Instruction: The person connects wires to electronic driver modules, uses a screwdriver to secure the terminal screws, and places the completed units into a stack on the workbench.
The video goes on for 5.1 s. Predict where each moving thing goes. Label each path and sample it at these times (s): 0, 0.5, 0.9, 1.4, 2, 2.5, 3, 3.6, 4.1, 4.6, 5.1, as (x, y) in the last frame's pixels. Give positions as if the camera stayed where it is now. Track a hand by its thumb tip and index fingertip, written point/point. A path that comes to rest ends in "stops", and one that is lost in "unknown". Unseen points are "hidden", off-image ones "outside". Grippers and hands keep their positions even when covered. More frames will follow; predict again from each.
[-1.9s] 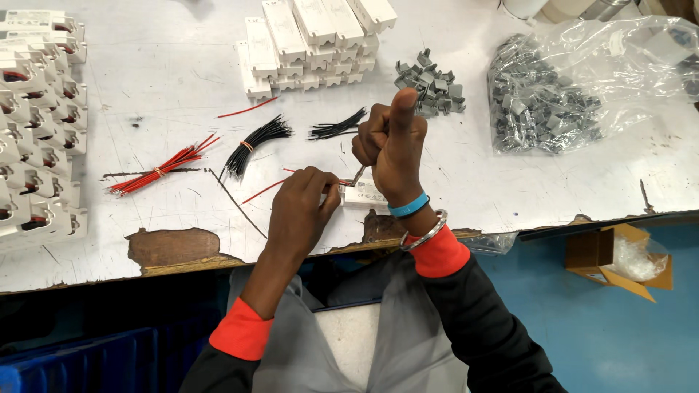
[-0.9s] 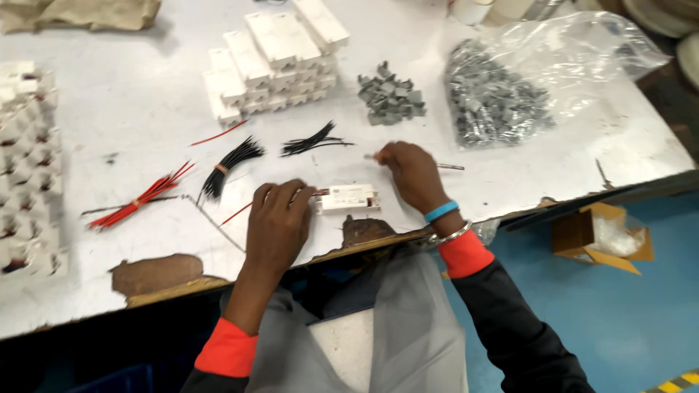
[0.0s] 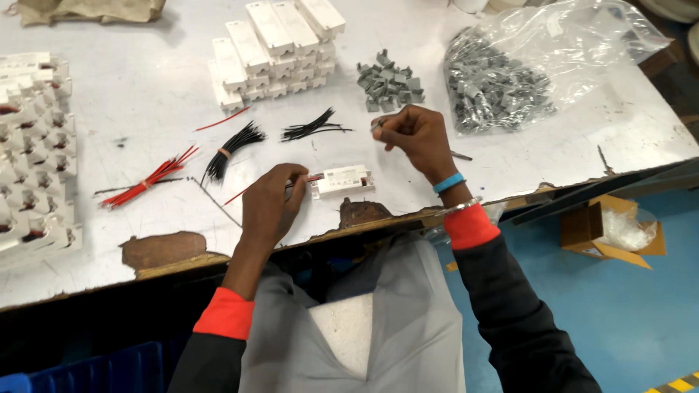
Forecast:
white driver module with wires: (342, 181) (330, 185) (330, 187) (331, 187) (329, 189) (325, 190) (320, 180) stops
gray plastic terminal cover: (378, 126) (317, 172) (315, 181) (312, 183) (312, 182) (312, 182) (306, 179) (295, 185) (299, 186) (304, 184) (296, 188)
left hand: (304, 177)/(303, 168) (302, 178)/(300, 175) (303, 178)/(301, 177) (304, 178)/(302, 176) (305, 180)/(303, 178) (307, 180)/(303, 178) (315, 184)/(307, 174) (313, 197)/(302, 177) (316, 194)/(306, 176) (312, 185)/(306, 174) (311, 185)/(301, 175)
right hand: (377, 131)/(384, 128) (315, 178)/(313, 164) (325, 187)/(314, 179) (320, 182)/(314, 175) (324, 183)/(313, 178) (322, 191)/(317, 178) (324, 199)/(319, 179) (310, 199)/(314, 173) (310, 197)/(315, 174) stops

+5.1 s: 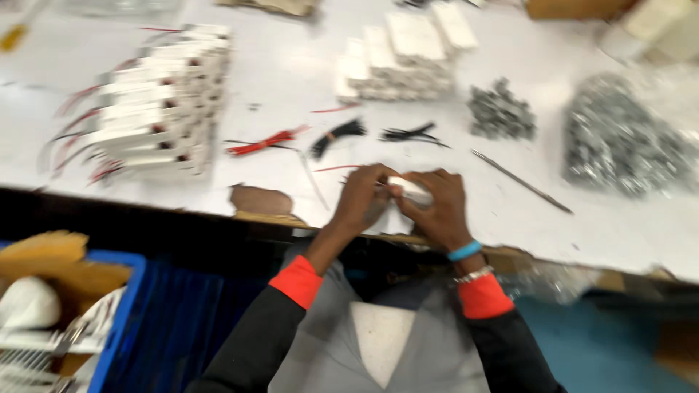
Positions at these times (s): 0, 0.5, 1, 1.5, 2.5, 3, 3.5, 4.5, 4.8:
metal screwdriver: (522, 182) (522, 182) (522, 182) (522, 182) (522, 182) (522, 182) (522, 182) (522, 184) (531, 122)
white driver module with wires: (407, 190) (97, 35) (151, 58) stops
gray plastic terminal cover: (387, 187) (70, 42) (110, 63) (110, 63) (110, 63) (110, 63) (110, 63) hidden hidden
white driver module: (356, 60) (356, 60) (356, 60) (356, 60) (401, 188) (406, 192) (399, 204) (425, 209) (425, 209)
white driver module: (344, 81) (344, 81) (344, 81) (344, 81) (344, 81) (356, 73) (406, 182) (420, 185) (420, 185)
red wire: (340, 167) (340, 167) (340, 167) (340, 167) (340, 167) (340, 167) (340, 167) (378, 169) (380, 164)
left hand: (398, 188)/(393, 176) (81, 22)/(84, 33) (91, 38)/(108, 29) (240, 42)/(257, 31) (378, 149)/(368, 169) (345, 81)/(338, 86) (399, 165)/(389, 173) (378, 165)/(371, 166) (385, 167)/(380, 165)
right hand: (394, 195)/(404, 178) (398, 194)/(403, 177) (399, 194)/(400, 184) (399, 193)/(402, 185) (394, 202)/(400, 171) (400, 211)/(408, 169) (389, 221)/(409, 199) (496, 172)/(500, 170) (510, 114)/(521, 113)

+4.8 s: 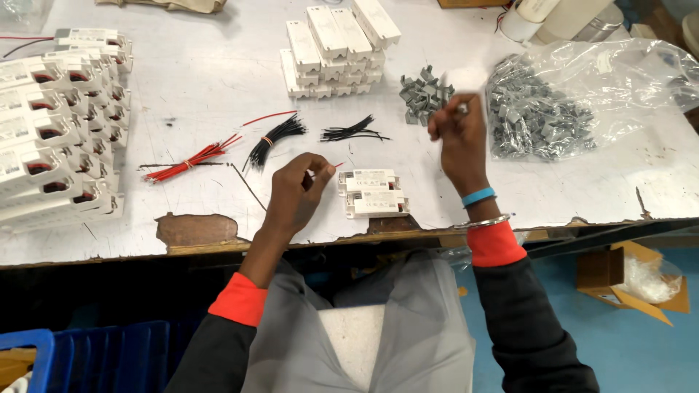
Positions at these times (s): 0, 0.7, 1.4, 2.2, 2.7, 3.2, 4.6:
metal screwdriver: (459, 111) (377, 130) (370, 133) (420, 150) (386, 149) (393, 153) (384, 156)
black wire: hidden hidden hidden (375, 139) (365, 159) (335, 193) (331, 187)
left hand: (330, 170)/(325, 169) (338, 180)/(331, 174) (341, 176)/(334, 171) (328, 170)/(331, 160) (354, 162)/(352, 155) (340, 198)/(334, 195) (347, 200)/(336, 202)
right hand: (438, 106)/(447, 104) (413, 84)/(394, 123) (392, 102)/(380, 137) (394, 143)/(396, 145) (372, 164)/(376, 160) (425, 104)/(416, 149) (406, 126)/(397, 167)

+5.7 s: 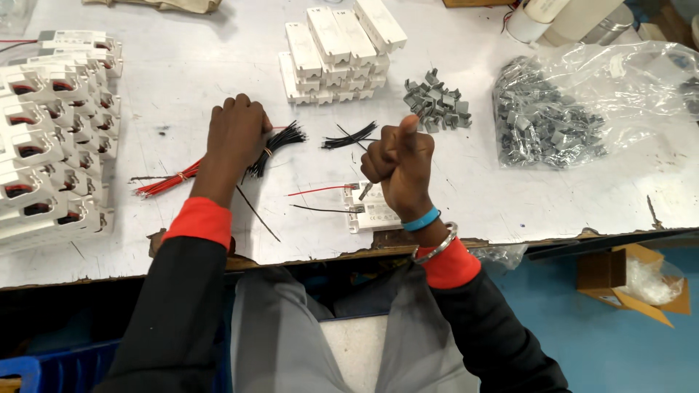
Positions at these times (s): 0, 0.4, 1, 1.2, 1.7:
red wire: (270, 129) (329, 194) (331, 212) stops
left hand: (263, 129)/(263, 127) (336, 189)/(338, 181) (334, 214)/(328, 211) (339, 218)/(334, 216) (339, 218)/(332, 215)
right hand: (421, 120)/(407, 160) (407, 110)/(397, 150) (420, 130)/(404, 172) (418, 134)/(404, 176) (419, 138)/(404, 178)

